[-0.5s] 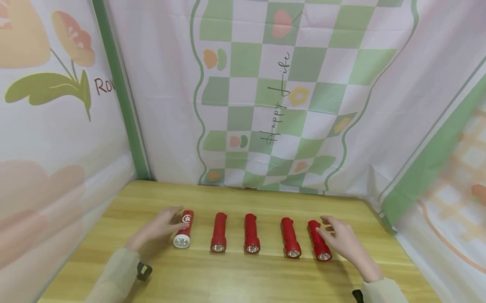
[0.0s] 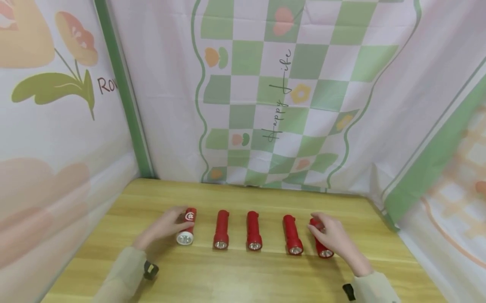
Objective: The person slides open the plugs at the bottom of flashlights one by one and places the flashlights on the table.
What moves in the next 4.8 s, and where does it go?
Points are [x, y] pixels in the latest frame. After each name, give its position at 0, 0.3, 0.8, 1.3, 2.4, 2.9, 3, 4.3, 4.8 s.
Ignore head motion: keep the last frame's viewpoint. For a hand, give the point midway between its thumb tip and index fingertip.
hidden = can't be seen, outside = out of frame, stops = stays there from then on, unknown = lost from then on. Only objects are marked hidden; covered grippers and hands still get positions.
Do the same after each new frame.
right hand: [320, 221] [315, 221] [304, 219] [291, 216] [265, 215] [256, 215] [254, 215] [223, 218] [212, 219]

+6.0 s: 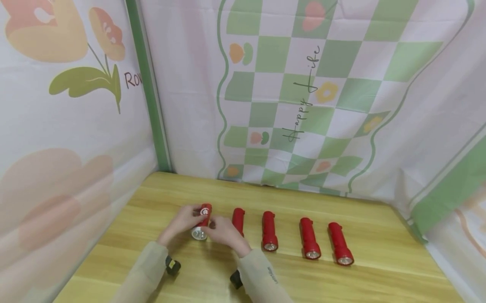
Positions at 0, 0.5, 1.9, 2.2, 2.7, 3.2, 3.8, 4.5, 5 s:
red flashlight with white head and logo: [203, 221] [203, 221] [210, 207] [212, 206] [217, 205] [220, 208] [226, 208] [231, 210] [234, 211]
left hand: [215, 212] [215, 212] [218, 200] [220, 198] [226, 197] [229, 199] [235, 200] [239, 199] [239, 199]
right hand: [213, 229] [211, 228] [223, 209] [224, 208] [229, 207] [231, 207] [236, 208] [240, 210] [244, 211]

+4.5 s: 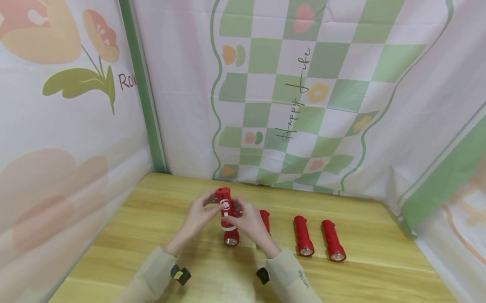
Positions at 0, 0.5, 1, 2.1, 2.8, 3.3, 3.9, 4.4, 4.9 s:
red flashlight with white head and logo: [226, 209] [229, 210] [232, 211] [234, 216] stops
left hand: [233, 198] [233, 198] [235, 198] [236, 205] stops
right hand: [235, 209] [238, 210] [242, 211] stops

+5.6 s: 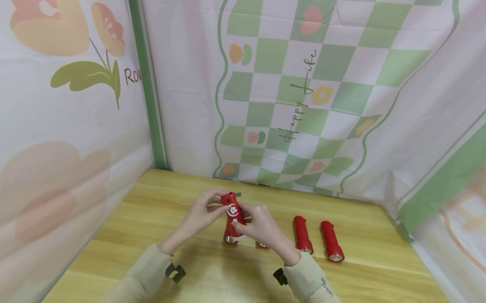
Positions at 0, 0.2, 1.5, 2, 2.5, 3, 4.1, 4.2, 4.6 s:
red flashlight with white head and logo: [233, 215] [232, 214] [220, 213] [214, 213] [210, 215] [207, 216] [204, 218] stops
left hand: [240, 202] [239, 201] [227, 196] [224, 197] [220, 198] [217, 199] [216, 204] stops
right hand: [242, 213] [240, 213] [230, 214] [225, 217] [221, 220] [216, 221] [212, 225] stops

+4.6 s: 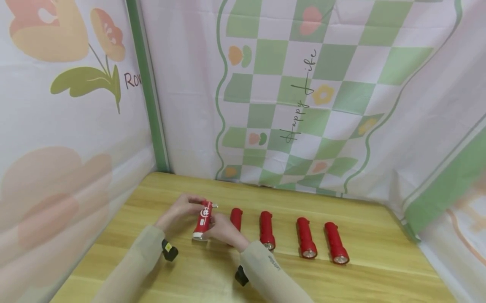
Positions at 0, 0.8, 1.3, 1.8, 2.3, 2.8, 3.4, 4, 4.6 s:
left hand: [216, 206] [214, 207] [213, 207] [215, 209] [217, 208] [215, 203] [226, 199] [239, 206] [246, 211]
right hand: [211, 227] [208, 226] [208, 227] [210, 227] [213, 226] [224, 219] [234, 216] [244, 218] [249, 221]

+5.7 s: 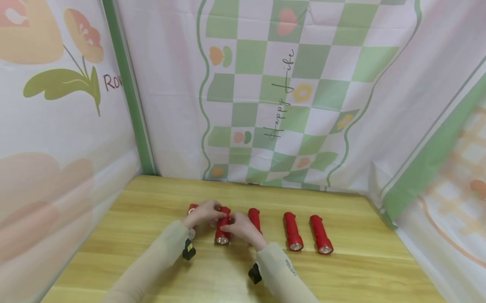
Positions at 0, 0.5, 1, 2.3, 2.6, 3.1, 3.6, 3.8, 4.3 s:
plain red flashlight: [223, 226] [224, 225] [224, 220] [226, 216] [228, 213] [230, 213] [232, 212] [233, 212] [236, 213]
left hand: [235, 213] [234, 212] [235, 208] [237, 203] [238, 201] stops
right hand: [232, 226] [233, 225] [234, 220] [237, 213] [238, 210] [238, 211] [241, 210] stops

